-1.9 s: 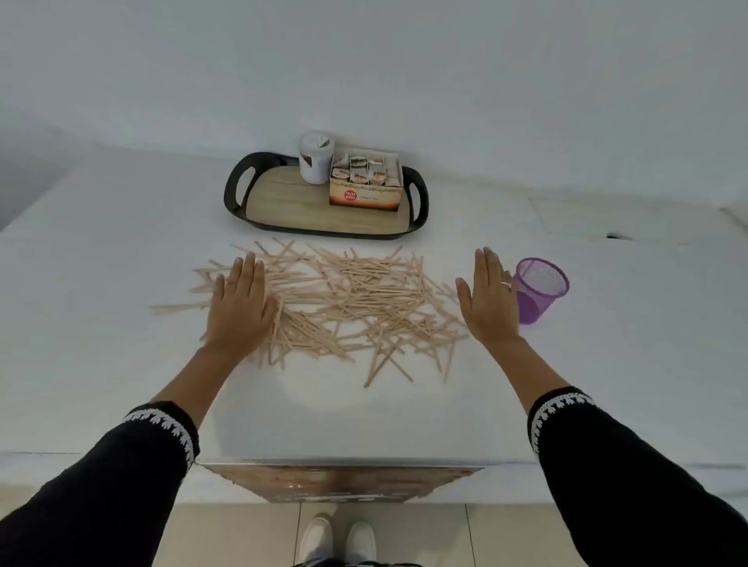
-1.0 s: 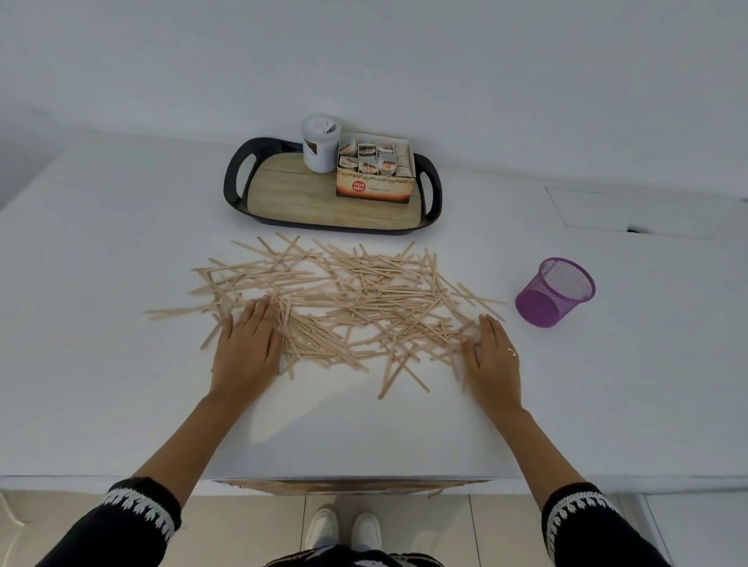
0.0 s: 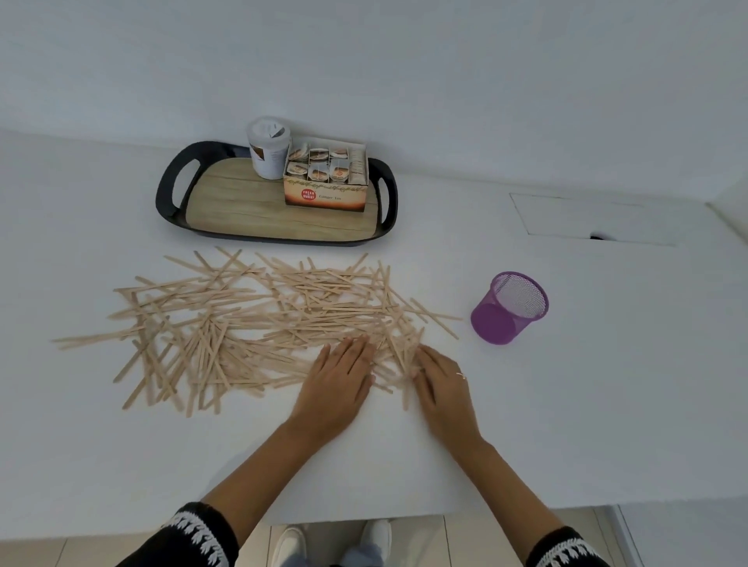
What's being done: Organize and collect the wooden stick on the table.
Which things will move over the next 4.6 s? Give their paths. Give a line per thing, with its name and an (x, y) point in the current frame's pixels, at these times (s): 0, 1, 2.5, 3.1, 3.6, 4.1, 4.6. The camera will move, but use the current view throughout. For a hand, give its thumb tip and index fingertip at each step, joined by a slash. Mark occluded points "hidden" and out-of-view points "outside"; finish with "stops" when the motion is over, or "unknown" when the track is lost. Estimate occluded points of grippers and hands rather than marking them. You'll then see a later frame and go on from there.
bundle of wooden sticks: hidden hidden (366, 326) (359, 315) (371, 298) (402, 261) (411, 273)
left hand: (367, 372)/(369, 344) (356, 356)/(355, 329) (323, 354)/(309, 329) (321, 356)/(306, 331) (319, 351)/(293, 321) (320, 351)/(294, 321) (319, 346)/(313, 316)
right hand: (414, 370)/(416, 350) (442, 347)/(442, 329) (399, 340)/(386, 328) (372, 330)/(366, 307) (368, 295)/(364, 292) (397, 263)/(388, 255) (398, 240)/(414, 265)

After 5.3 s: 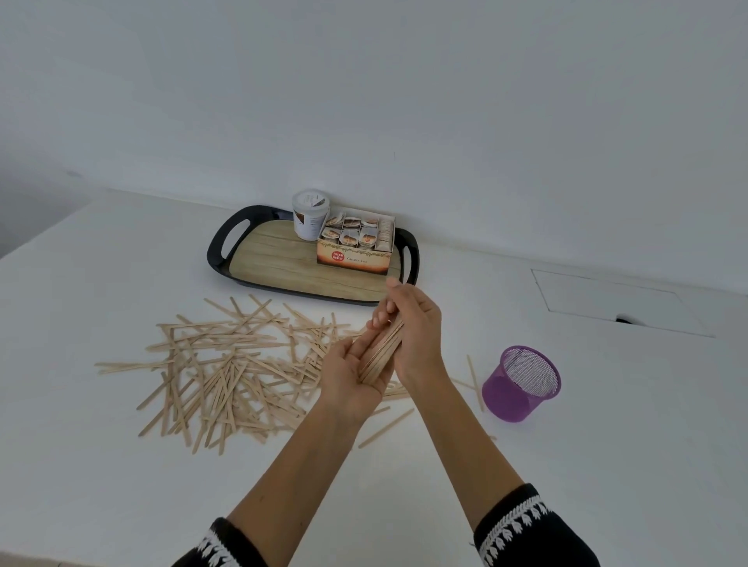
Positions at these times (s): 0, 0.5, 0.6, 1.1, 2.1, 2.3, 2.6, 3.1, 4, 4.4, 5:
bundle of wooden sticks: (386, 345) (377, 367) (383, 382) (372, 410) (338, 416) (338, 418) (337, 419) (336, 419) (334, 420) (337, 417) (375, 407)
left hand: (353, 340)/(384, 328) (365, 362)/(383, 363) (367, 370)/(389, 376) (366, 366)/(398, 393) (347, 401)/(360, 400) (347, 400)/(359, 399) (348, 397)/(358, 399) (344, 397)/(356, 396) (342, 397)/(354, 398) (349, 393)/(359, 394) (373, 367)/(397, 378)
right hand: (386, 283)/(388, 309) (371, 295)/(375, 321) (366, 306)/(378, 334) (359, 343)/(365, 369) (429, 390)/(413, 375) (390, 394)/(400, 359) (377, 397)/(381, 376) (388, 388)/(394, 386) (395, 374)/(401, 379) (412, 382)/(412, 382) (377, 399)/(384, 402)

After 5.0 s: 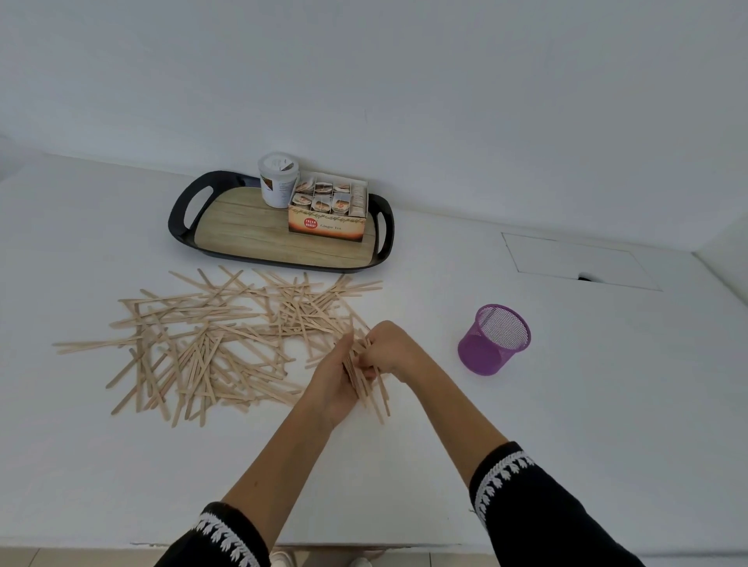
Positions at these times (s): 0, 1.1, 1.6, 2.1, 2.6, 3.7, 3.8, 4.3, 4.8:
bundle of wooden sticks: (356, 369) (347, 316) (342, 299) (339, 300) (341, 323) (379, 338) (383, 341) (394, 356) (439, 338)
left hand: (353, 331)/(377, 340) (365, 292)/(361, 329) (367, 277)/(357, 310) (368, 300)/(367, 313) (335, 291)/(339, 310) (408, 310)/(389, 350) (413, 318)/(398, 355) (427, 340)/(435, 361) (364, 325)/(402, 318)
right hand: (359, 362)/(365, 364) (382, 356)/(365, 352) (377, 352)/(359, 347) (428, 317)/(395, 318) (359, 331)/(359, 328) (390, 350)/(384, 345) (394, 350)/(390, 348) (423, 330)/(405, 336) (481, 272)/(466, 297)

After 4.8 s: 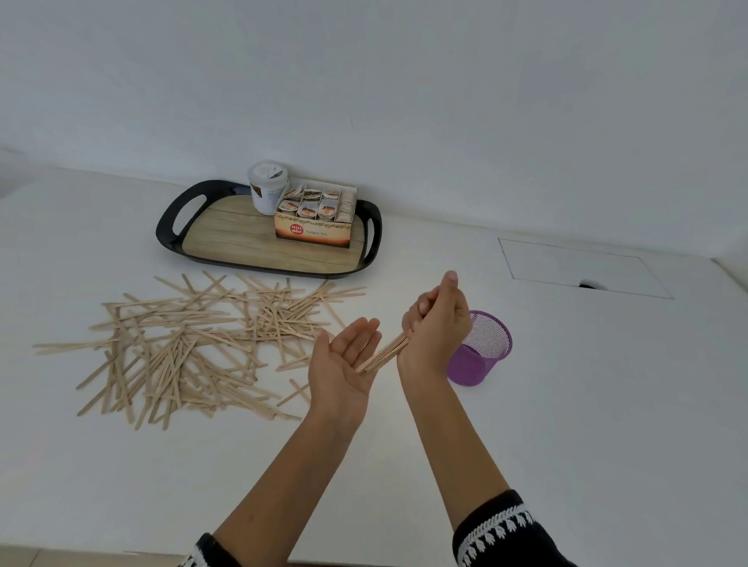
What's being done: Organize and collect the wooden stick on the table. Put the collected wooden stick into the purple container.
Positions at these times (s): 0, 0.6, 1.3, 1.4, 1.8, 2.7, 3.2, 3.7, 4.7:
bundle of wooden sticks: (400, 343) (413, 347) (412, 352) (411, 355) (416, 351) (424, 361) (501, 325) (475, 346) (473, 343)
left hand: (328, 329)/(370, 323) (373, 337)/(408, 330) (394, 338)/(419, 342) (398, 339)/(424, 347) (409, 330)/(415, 374) (411, 334)/(404, 374) (357, 381)/(343, 365) (354, 384)/(343, 363) (351, 381)/(346, 356)
right hand: (445, 274)/(427, 300) (432, 277)/(426, 324) (405, 292)/(419, 324) (402, 296)/(411, 329) (406, 312)/(412, 336) (437, 354)/(432, 346) (515, 304)/(504, 303) (480, 324)/(472, 318) (431, 424)/(435, 416)

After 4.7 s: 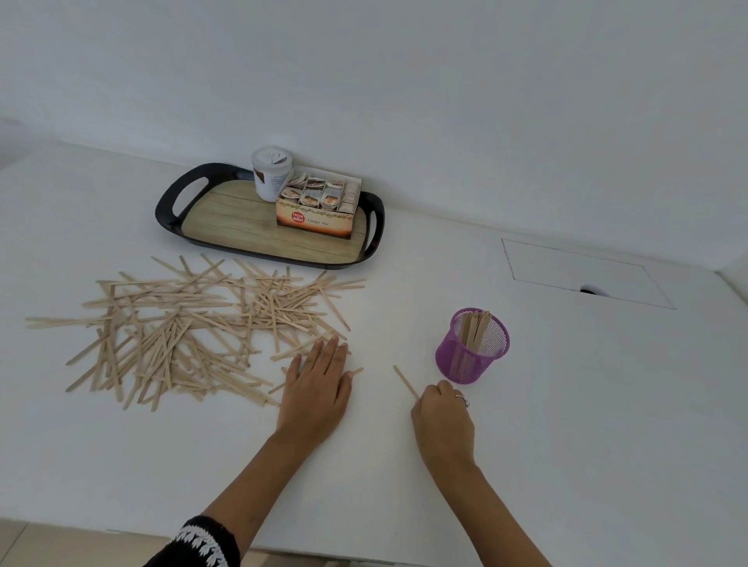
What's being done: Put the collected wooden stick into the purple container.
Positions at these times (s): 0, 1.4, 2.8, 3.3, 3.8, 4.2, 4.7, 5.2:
bundle of wooden sticks: (280, 304) (264, 303) (259, 295) (285, 273) (286, 288) (275, 302) (285, 292) (296, 298)
single wooden stick: (414, 392) (146, 371) (139, 371) (140, 372) (141, 371) (140, 371) (147, 359) hidden
left hand: (344, 372)/(340, 347) (174, 338)/(193, 350) (170, 335)/(187, 346) (169, 335)/(186, 346) (169, 335)/(188, 345) (169, 336)/(188, 347) (175, 327)/(192, 335) (228, 254)/(250, 261)
right hand: (423, 419)/(426, 412) (254, 328)/(271, 297) (252, 292)/(253, 294) (283, 265)/(275, 255) (303, 247)/(277, 269) (305, 255)/(266, 282) (275, 264)/(285, 282) (281, 249)/(303, 289)

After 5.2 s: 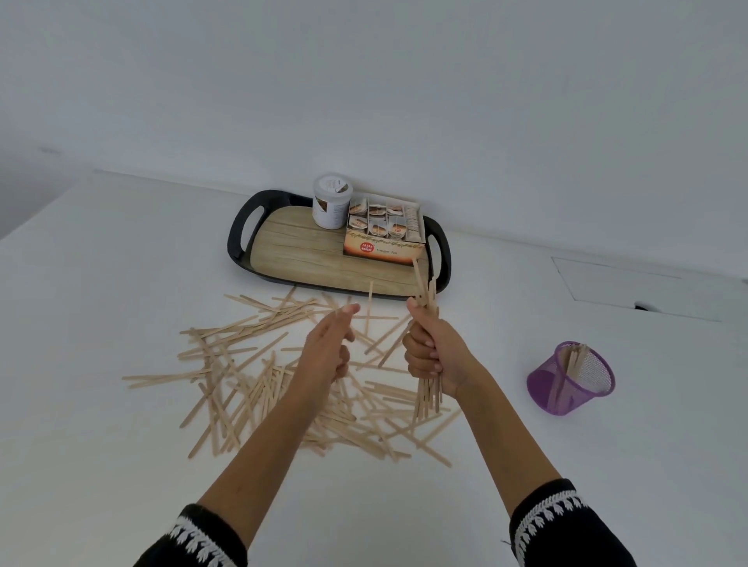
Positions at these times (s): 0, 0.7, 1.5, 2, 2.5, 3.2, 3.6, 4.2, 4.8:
bundle of wooden sticks: (428, 351) (468, 340) (486, 334) (488, 334) (480, 339) (466, 386) (477, 393) (497, 391) (486, 420)
single wooden stick: hidden hidden hidden hidden hidden (408, 410) (445, 414) (436, 421) (481, 411)
left hand: (354, 308)/(367, 311) (412, 331)/(410, 362) (373, 384)/(385, 404) (381, 388)/(387, 413) (383, 391)/(387, 417) (400, 372)/(425, 404) (436, 378)/(455, 422) (442, 390)/(455, 402) (473, 380)/(482, 379)
right hand: (409, 302)/(438, 342) (450, 307)/(474, 333) (468, 318)/(481, 349) (469, 317)/(483, 347) (463, 321)/(469, 350) (433, 347)/(437, 374) (451, 355)/(445, 371) (490, 345)/(492, 373) (477, 367)/(471, 401)

